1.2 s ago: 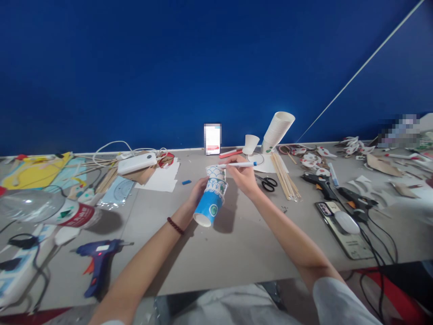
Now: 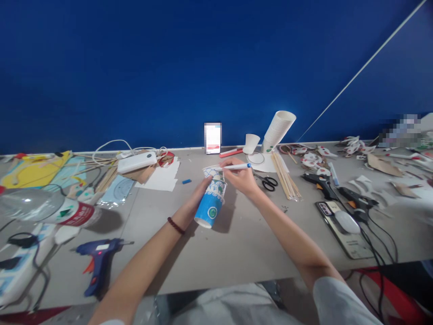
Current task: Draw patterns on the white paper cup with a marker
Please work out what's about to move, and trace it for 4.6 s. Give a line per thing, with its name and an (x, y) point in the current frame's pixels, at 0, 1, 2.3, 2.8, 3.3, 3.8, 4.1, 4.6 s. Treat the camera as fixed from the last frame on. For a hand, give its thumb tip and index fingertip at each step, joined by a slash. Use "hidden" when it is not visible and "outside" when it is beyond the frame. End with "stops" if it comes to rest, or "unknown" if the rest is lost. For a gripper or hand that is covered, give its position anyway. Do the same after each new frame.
right hand: (224, 170)/(221, 168) (226, 168)/(224, 167) (231, 169)/(229, 170) (230, 170)/(229, 172) (231, 169)/(230, 170) (230, 165)/(230, 165) (229, 165)/(230, 165) (226, 165)/(226, 164)

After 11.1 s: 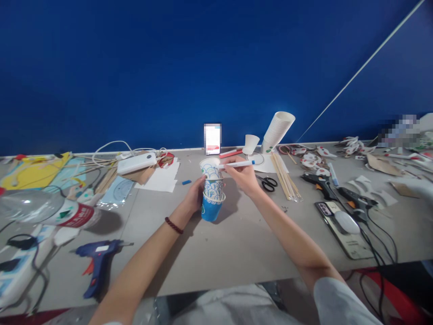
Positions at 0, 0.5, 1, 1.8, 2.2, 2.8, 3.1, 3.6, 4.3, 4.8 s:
left hand: (207, 175)/(219, 175) (208, 175)/(219, 176) (207, 175)/(219, 176) (205, 176)/(217, 175) (206, 175)/(217, 175) (206, 176)/(217, 175) (204, 176)/(218, 175) (207, 175)/(218, 177) (206, 176)/(219, 178) (197, 176)/(218, 173)
right hand: (224, 166)/(224, 165) (224, 166)/(224, 165) (225, 165)/(225, 165) (227, 165)/(227, 166) (227, 167)/(227, 167) (227, 167)/(227, 168) (227, 165)/(228, 166) (224, 164)/(226, 164) (226, 164)/(224, 164) (229, 158)/(229, 159)

